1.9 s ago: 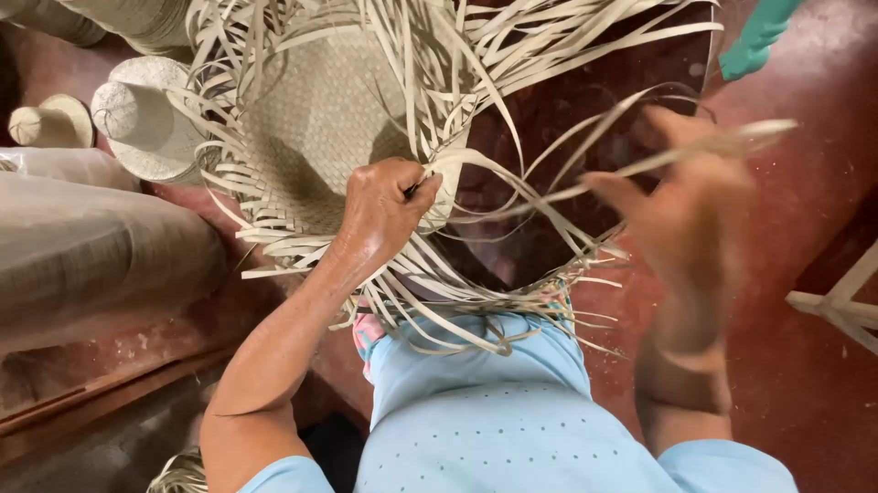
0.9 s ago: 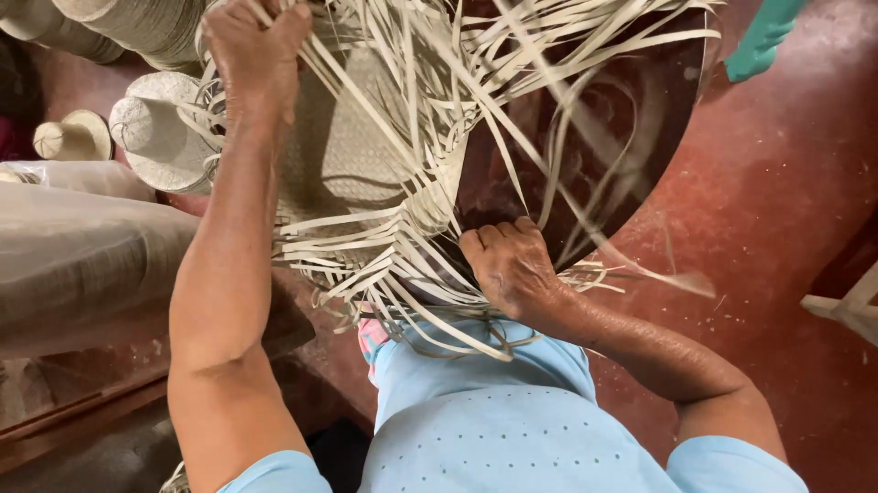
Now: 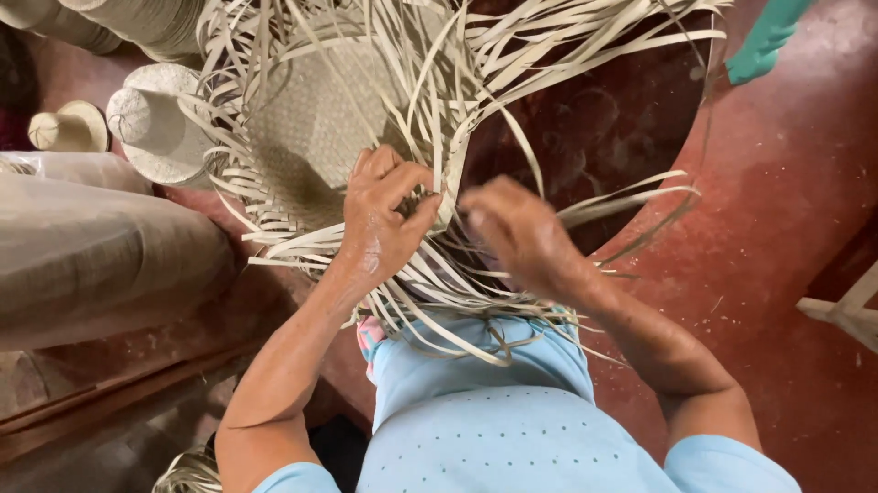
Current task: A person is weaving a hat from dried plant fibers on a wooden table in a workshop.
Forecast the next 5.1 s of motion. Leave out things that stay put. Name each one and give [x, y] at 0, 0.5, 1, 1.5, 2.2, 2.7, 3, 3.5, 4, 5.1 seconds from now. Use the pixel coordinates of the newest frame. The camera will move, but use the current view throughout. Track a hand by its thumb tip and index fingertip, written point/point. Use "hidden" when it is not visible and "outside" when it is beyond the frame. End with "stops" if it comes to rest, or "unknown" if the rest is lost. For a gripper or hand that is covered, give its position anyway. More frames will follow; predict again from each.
partly woven straw hat with loose fibers: [351, 131] [346, 124] [340, 124] [350, 125] [336, 126] [351, 111] [361, 120] [347, 126] stops
left hand: [438, 197]/[430, 192] [373, 246]/[354, 242] [137, 297]/[45, 364] [416, 194]/[401, 208] [384, 211]/[386, 204] [474, 188]/[460, 188] [435, 193]/[426, 197] [406, 194]/[403, 201] [397, 191]/[395, 210] [427, 185]/[431, 189]
right hand: [470, 218]/[460, 215] [435, 184]/[428, 175] [437, 185]/[430, 157] [425, 216]/[432, 229] [416, 232]/[423, 245] [458, 216]/[466, 229] [519, 210]/[495, 219] [451, 199]/[434, 148] [411, 183]/[415, 175] [430, 195]/[429, 189]

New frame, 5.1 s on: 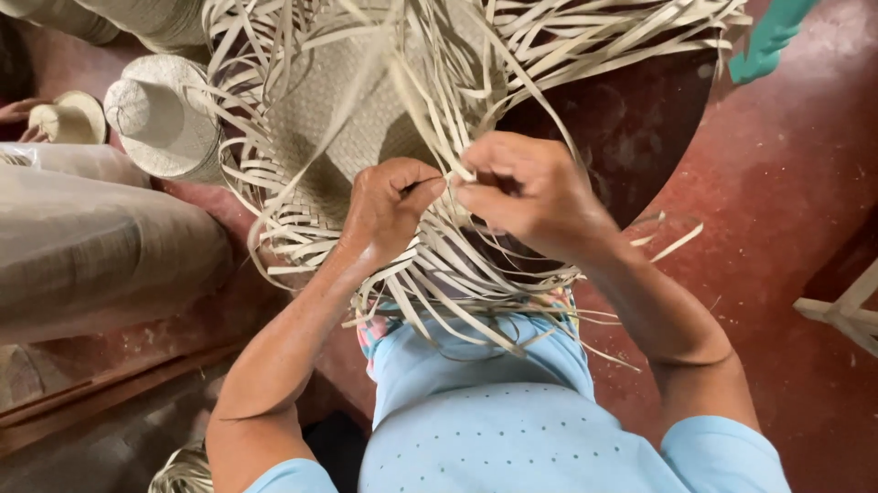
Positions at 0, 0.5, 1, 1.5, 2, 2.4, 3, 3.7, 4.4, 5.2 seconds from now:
left hand: [447, 182]/[451, 186] [443, 185]/[449, 191] [444, 190]/[438, 194] [436, 176]/[425, 198] [451, 179]/[443, 190] [448, 180]/[439, 190] [452, 178]/[427, 197] [457, 171]/[440, 189] [458, 182]/[435, 195] [461, 168]/[434, 189]
right hand: [454, 191]/[453, 185] [455, 212]/[464, 216] [471, 172]/[439, 153] [461, 187]/[461, 178] [481, 208]/[488, 227] [477, 195]/[482, 204] [463, 159]/[449, 147] [492, 203]/[501, 212] [491, 160]/[474, 138] [453, 141]/[459, 134]

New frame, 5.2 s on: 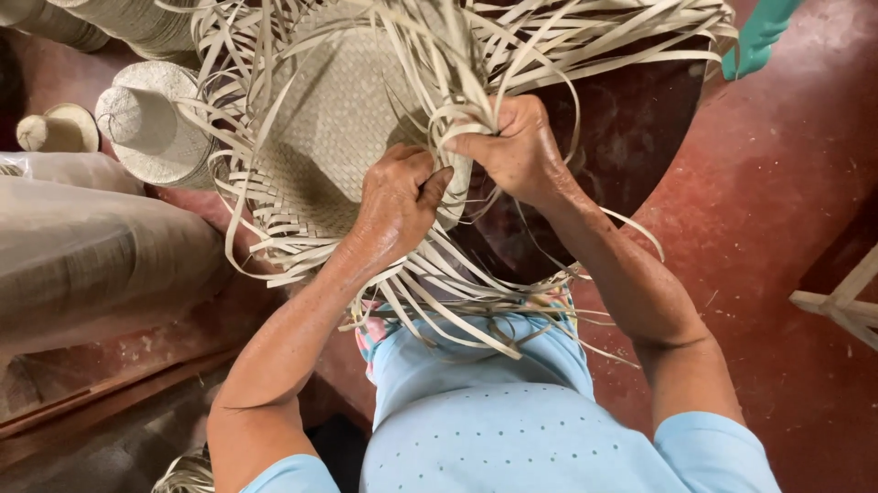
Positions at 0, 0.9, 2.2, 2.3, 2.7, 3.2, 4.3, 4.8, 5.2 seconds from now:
left hand: [450, 172]/[423, 194] [463, 167]/[426, 198] [450, 175]/[432, 192] [474, 160]/[458, 170] [471, 169]/[448, 142] [450, 151]/[433, 136] outside [435, 179]/[412, 175] [419, 185]/[415, 185]
right hand: [441, 146]/[446, 139] [467, 271]/[455, 241] [481, 248]/[480, 246] [479, 249]/[479, 247] [465, 181]/[448, 151] [456, 174]/[463, 163] [466, 171]/[459, 165] [440, 195]/[453, 215] [431, 196]/[433, 203]

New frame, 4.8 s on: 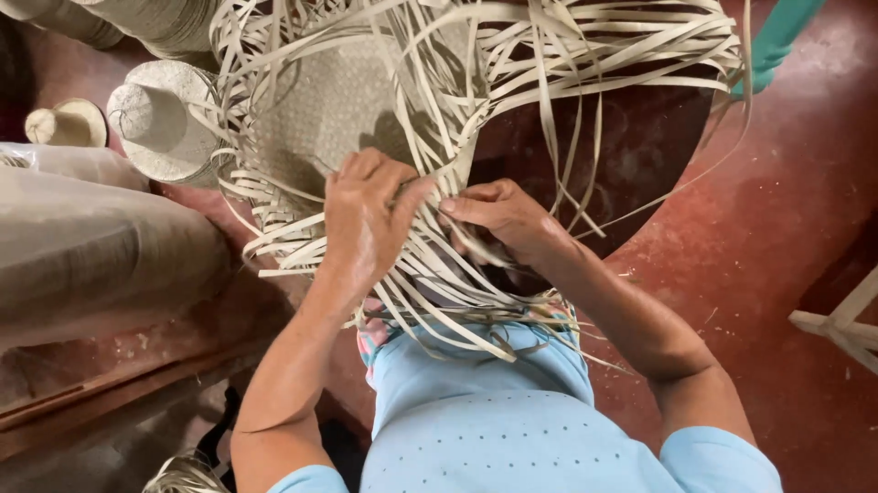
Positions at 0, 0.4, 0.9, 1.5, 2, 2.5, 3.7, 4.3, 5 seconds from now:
left hand: [436, 187]/[413, 181] [419, 191]/[416, 191] [419, 195]/[424, 190] [420, 190]/[422, 181] [420, 183]/[428, 188] [420, 183]/[430, 187] [423, 183]/[422, 201] [436, 176]/[423, 198] [440, 183]/[417, 198]
right hand: [440, 203]/[452, 223] [431, 203]/[432, 210] [430, 180]/[420, 163] [424, 169]/[421, 174] [433, 204]/[432, 203] [456, 219]/[459, 228] [441, 168]/[432, 156] [457, 198]/[462, 187] [468, 172]/[454, 160]

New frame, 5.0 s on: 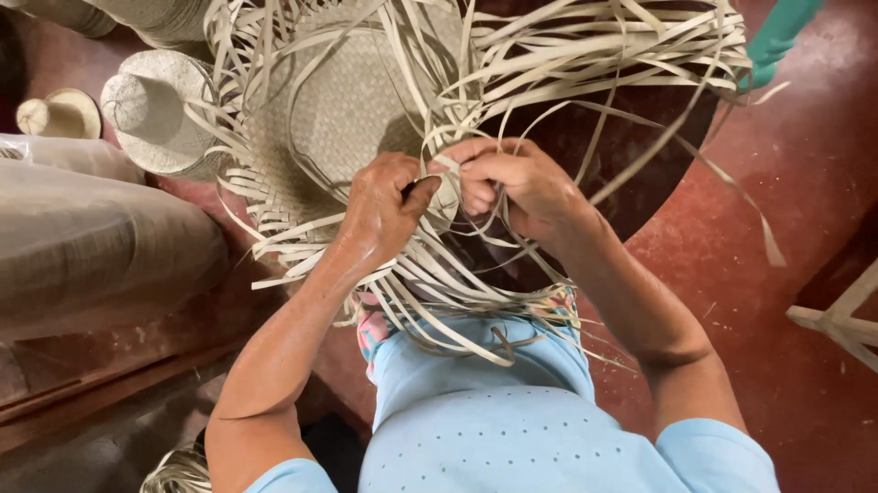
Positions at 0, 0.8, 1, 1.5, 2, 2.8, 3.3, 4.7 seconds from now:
left hand: [435, 181]/[412, 197] [431, 170]/[413, 197] [436, 170]/[417, 190] [440, 172]/[412, 194] [443, 176]/[433, 185] [446, 164]/[423, 188] [454, 167]/[429, 185] [441, 155]/[424, 148]
right hand: [464, 171]/[450, 159] [448, 229]/[451, 225] [453, 224]/[457, 229] [462, 188]/[460, 180] [453, 168]/[451, 144] [470, 196]/[478, 178] [509, 304]/[539, 221] [472, 242]/[473, 243]

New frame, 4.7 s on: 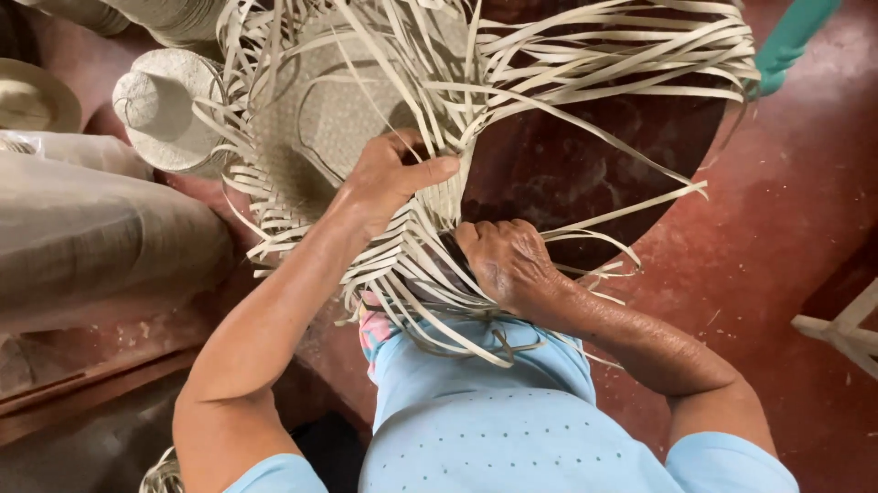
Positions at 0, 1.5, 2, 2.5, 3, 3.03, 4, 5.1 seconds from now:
left hand: [445, 158]/[428, 151] [445, 200]/[447, 167] [111, 196]/outside [426, 172]/[414, 178] [410, 183]/[416, 183] [411, 185]/[417, 185] [420, 187]/[413, 201] [429, 172]/[431, 166]
right hand: [474, 244]/[475, 246] [456, 173]/[451, 168] [476, 168]/[474, 149] [436, 192]/[436, 203] [442, 193]/[442, 189] [448, 188]/[449, 177] [427, 149]/[427, 160] [452, 191]/[443, 188]

